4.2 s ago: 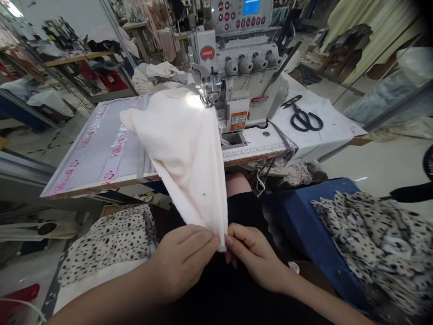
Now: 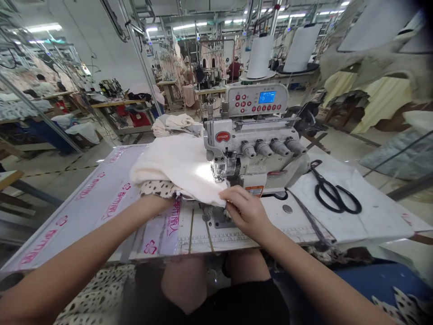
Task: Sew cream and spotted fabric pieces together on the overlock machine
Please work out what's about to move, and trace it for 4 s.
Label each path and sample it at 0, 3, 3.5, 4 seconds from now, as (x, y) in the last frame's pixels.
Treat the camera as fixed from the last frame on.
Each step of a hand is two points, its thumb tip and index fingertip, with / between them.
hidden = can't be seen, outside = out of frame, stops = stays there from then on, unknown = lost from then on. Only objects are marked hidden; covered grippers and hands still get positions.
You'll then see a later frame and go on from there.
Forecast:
cream and spotted sewn garment piece: (177, 170) (110, 274) (105, 300) outside
right hand: (228, 202)/(219, 199) outside (153, 257)/(144, 232) (129, 229)/(128, 225)

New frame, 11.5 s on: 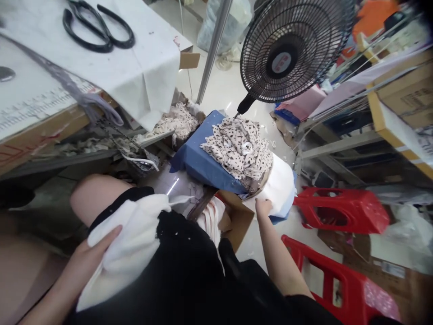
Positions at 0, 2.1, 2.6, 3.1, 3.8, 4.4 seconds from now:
cream fabric piece: hidden (85, 304) outside hidden hidden hidden
right hand: (249, 193)/(250, 192) (158, 190)/(152, 200) outside outside unknown

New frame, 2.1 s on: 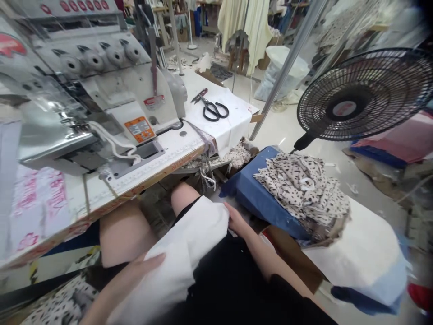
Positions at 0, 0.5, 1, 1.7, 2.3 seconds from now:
cream fabric piece: (179, 255) (154, 241) (125, 273) (60, 208) (75, 195)
right hand: (222, 200)/(217, 207) (173, 249)/(164, 233) (155, 279)/(156, 266) (68, 227)/(76, 219) (75, 203)/(88, 200)

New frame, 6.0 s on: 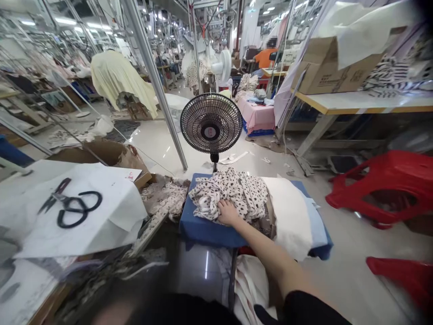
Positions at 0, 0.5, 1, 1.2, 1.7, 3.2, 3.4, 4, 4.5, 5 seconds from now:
spotted fabric piece with white-trimmed ears: (227, 192) (237, 202) outside outside outside hidden hidden outside outside outside
right hand: (217, 211)/(217, 204) (253, 205)/(255, 200) outside outside outside unknown

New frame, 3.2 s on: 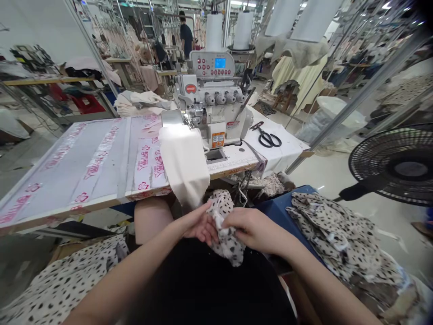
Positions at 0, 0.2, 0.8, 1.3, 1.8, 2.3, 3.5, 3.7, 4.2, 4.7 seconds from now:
spotted fabric piece with white-trimmed ears: (225, 227) (221, 217) (213, 219) (205, 219) (207, 215) (206, 215) (207, 222) (202, 225) (201, 235) (202, 235)
right hand: (235, 232)/(219, 235) (232, 234)/(218, 237) (251, 228)/(249, 232) (229, 212)/(229, 210) (234, 216)/(231, 211) (235, 209)/(232, 206) (224, 222)/(223, 216) (222, 225)/(215, 226) (218, 231)/(214, 226) (214, 234)/(209, 229)

